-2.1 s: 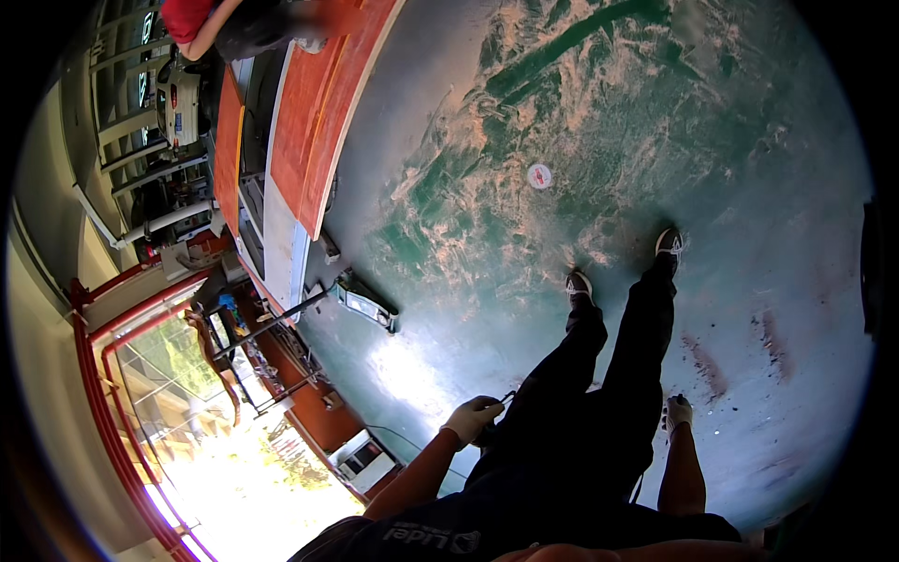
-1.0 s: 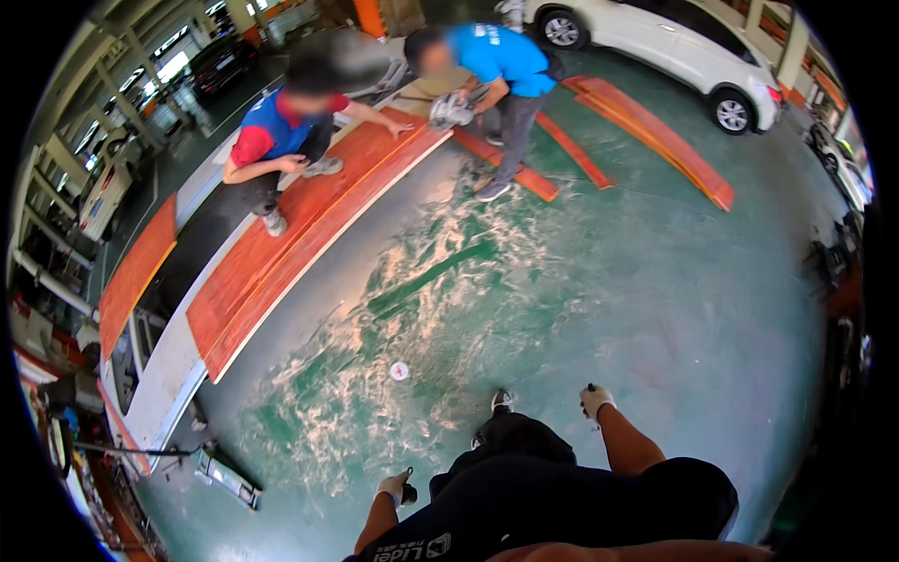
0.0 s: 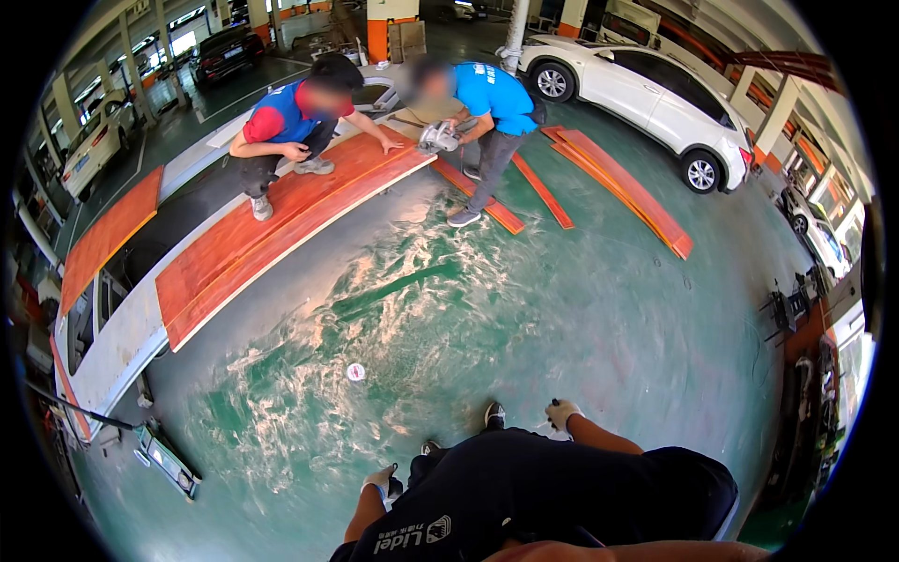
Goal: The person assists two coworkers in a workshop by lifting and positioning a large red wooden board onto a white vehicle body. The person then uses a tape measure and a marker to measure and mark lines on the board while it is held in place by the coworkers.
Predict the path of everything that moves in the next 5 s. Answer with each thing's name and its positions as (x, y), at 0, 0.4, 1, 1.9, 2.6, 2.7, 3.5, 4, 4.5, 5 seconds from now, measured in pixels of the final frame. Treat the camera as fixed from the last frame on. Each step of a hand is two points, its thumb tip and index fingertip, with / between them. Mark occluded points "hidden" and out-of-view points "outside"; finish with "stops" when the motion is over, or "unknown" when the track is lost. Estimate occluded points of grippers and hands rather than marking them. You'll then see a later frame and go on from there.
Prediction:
black chalk line reel: (393, 486) (393, 496) (398, 478) (399, 488) (403, 485) (404, 482) (404, 486) (395, 509) (410, 511) (426, 513)
black marker pen: (555, 403) (573, 415) (567, 408) (559, 409) hidden hidden hidden hidden hidden hidden
left hand: (397, 468)/(392, 476) (399, 479)/(398, 489) (397, 454)/(397, 466) (397, 464)/(398, 477) (400, 462)/(405, 475) (401, 461)/(404, 472) (402, 463)/(402, 478) (392, 489)/(393, 500) (421, 509)/(410, 504) (457, 502)/(445, 501)
right hand: (546, 410)/(548, 414) (563, 421)/(568, 427) (557, 414)/(559, 418) (550, 414)/(553, 418) (550, 414)/(557, 418) (551, 413)/(556, 416) (539, 403)/(546, 405) (525, 406)/(533, 406) (517, 390)/(521, 395) (575, 422)/(578, 420)

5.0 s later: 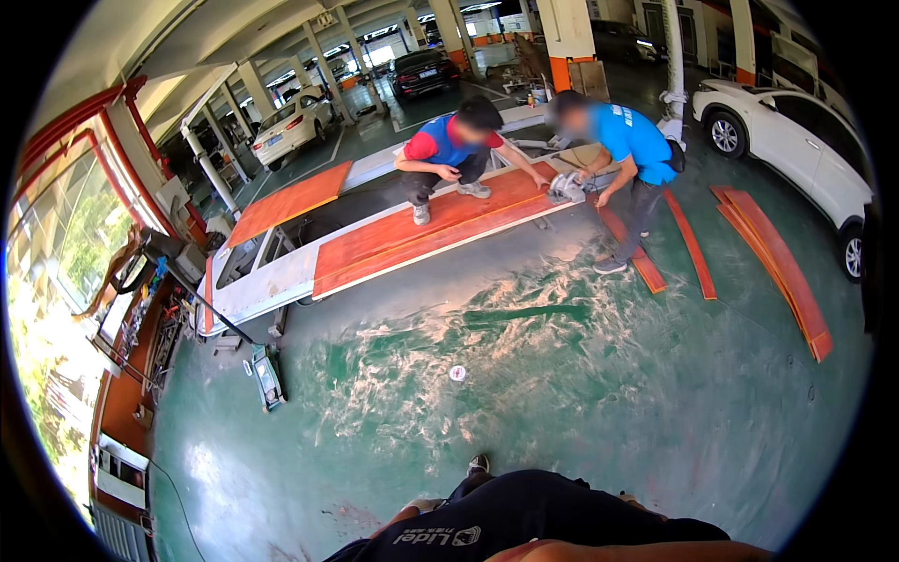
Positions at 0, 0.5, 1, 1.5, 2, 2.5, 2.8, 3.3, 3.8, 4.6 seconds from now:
black chalk line reel: (414, 500) (424, 509) hidden hidden hidden hidden hidden hidden hidden (441, 520)
left hand: (444, 507)/(440, 504) (442, 504)/(431, 504) (440, 520)/(442, 511) (448, 524)/(449, 518) (443, 528)/(445, 521) (444, 525)/(446, 517) (444, 529)/(446, 518) (446, 527)/(446, 518) (448, 520)/(446, 516) (460, 514)/(449, 516)
right hand: (606, 504)/(612, 503) (599, 520)/(597, 523) (597, 531)/(596, 534) (601, 510)/(599, 514) (596, 512)/(594, 516) (595, 515)/(593, 518) (596, 511)/(594, 514) (597, 511)/(593, 515) (595, 511)/(592, 517) (602, 514)/(600, 517)

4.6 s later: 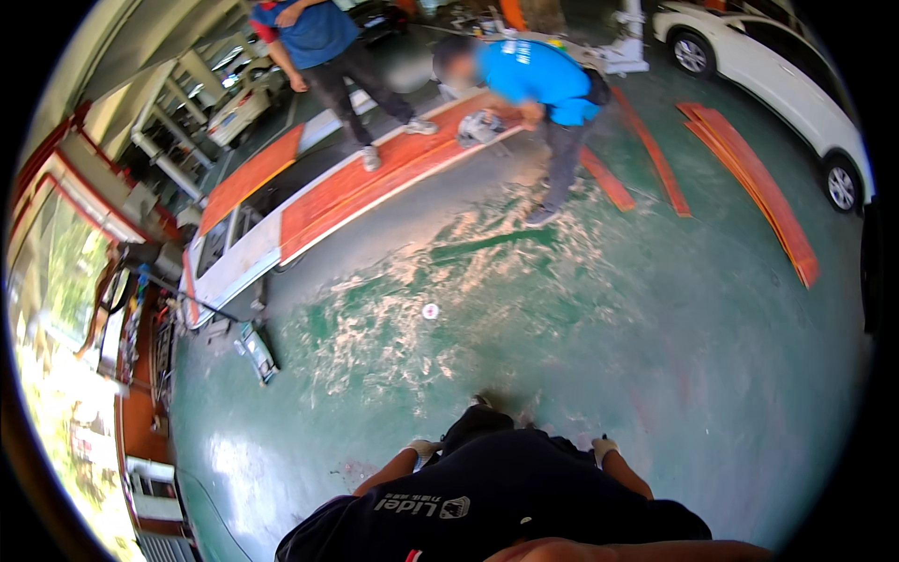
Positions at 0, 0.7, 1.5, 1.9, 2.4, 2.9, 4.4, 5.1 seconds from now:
black chalk line reel: (431, 455) (475, 396) (520, 328) (541, 260) (543, 263) (577, 200) (616, 93) (561, 83)
black marker pen: (603, 438) (655, 400) (695, 366) (669, 271) (559, 220) (566, 174) (620, 89) (563, 79)
left hand: (448, 448)/(441, 450) (482, 385)/(472, 395) (522, 319)/(523, 327) (539, 257)/(546, 265) (529, 265)/(537, 268) (563, 218)/(575, 220) (585, 149)/(587, 159) (660, 177)/(668, 186)
right hand: (593, 443)/(592, 445) (639, 402)/(635, 410) (681, 372)/(680, 384) (666, 270)/(672, 285) (559, 246)/(555, 248) (578, 216)/(572, 207) (621, 110)/(622, 115) (566, 93)/(570, 100)

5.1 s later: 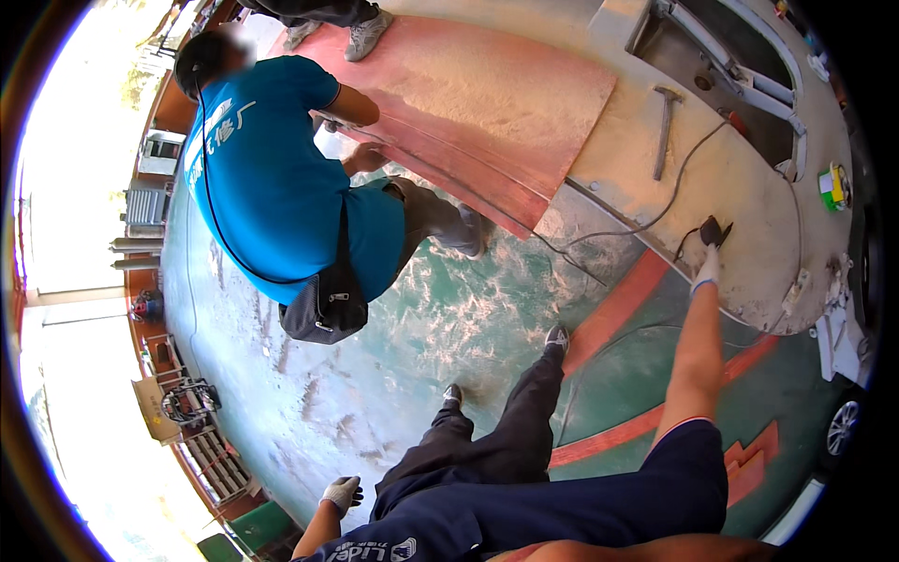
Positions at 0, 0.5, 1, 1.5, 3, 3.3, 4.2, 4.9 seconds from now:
left hand: (357, 482)/(359, 486) (363, 427)/(369, 430) (317, 365)/(325, 365) (380, 408)/(391, 413) (299, 410)/(304, 414) (310, 383)/(317, 388) (330, 400)/(336, 404) (362, 392)/(370, 396)
right hand: (703, 243)/(699, 251) (542, 371)/(552, 370) (528, 396)/(548, 397) (472, 347)/(492, 338) (538, 223)/(542, 224) (542, 235)/(543, 230) (555, 215)/(552, 233) (536, 208)/(535, 224)

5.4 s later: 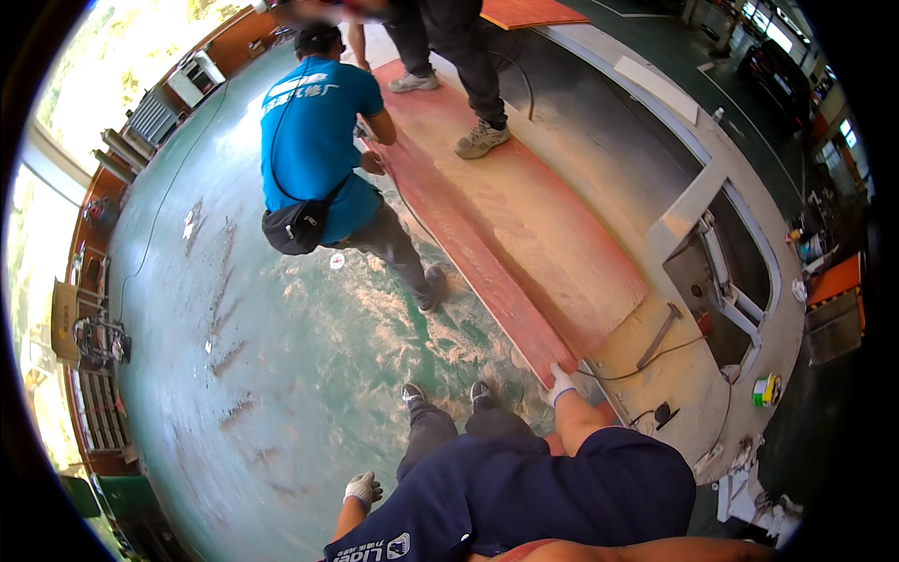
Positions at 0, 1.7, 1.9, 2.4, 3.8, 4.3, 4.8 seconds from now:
long red wooden strip: (455, 239) (455, 239) (455, 239) (455, 239) (469, 258) (444, 337) (410, 508)
left hand: (369, 469)/(371, 473) (350, 448)/(351, 452) (358, 439)/(358, 443) (441, 322)/(441, 332) (452, 254)/(462, 260) (434, 302)/(445, 306) (419, 437)/(429, 448)
right hand: (553, 362)/(552, 365) (543, 361)/(539, 372) (547, 361)/(544, 370) (553, 371)/(551, 377) (558, 378)/(546, 389) (531, 457)/(511, 463) outside

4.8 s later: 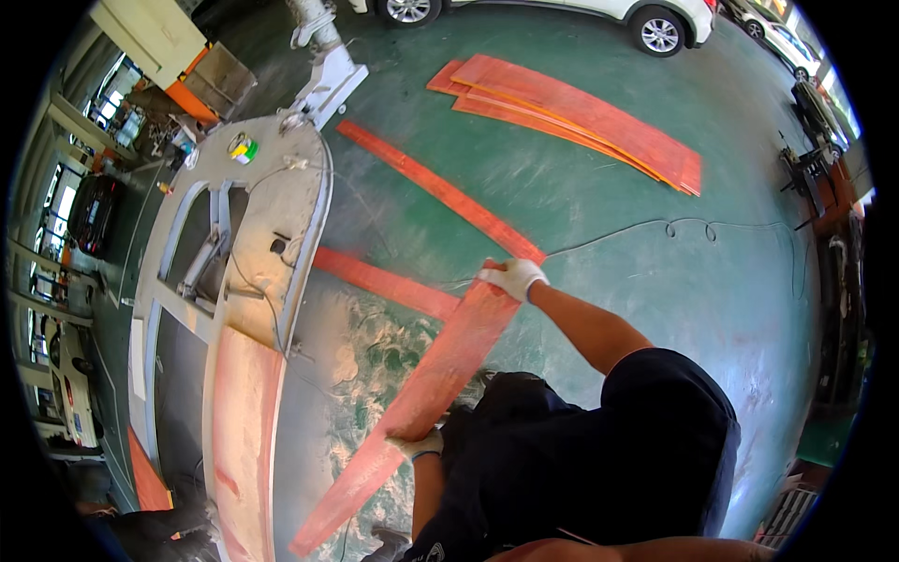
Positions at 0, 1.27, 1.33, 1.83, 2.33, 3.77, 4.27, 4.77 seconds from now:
long red wooden strip: (412, 414) (687, 238) (683, 218) (441, 175) (441, 175) (441, 175) hidden hidden
left hand: (385, 433)/(402, 412) (657, 252)/(652, 257) (642, 233)/(635, 239) (627, 404)/(621, 409) (721, 480)/(715, 484) (717, 537)/(718, 532) outside outside
right hand: (485, 273)/(506, 276) (769, 299)/(763, 302) (756, 286)/(748, 287) (659, 295)/(660, 300) (719, 357)/(712, 354) (628, 553)/(619, 552) outside outside

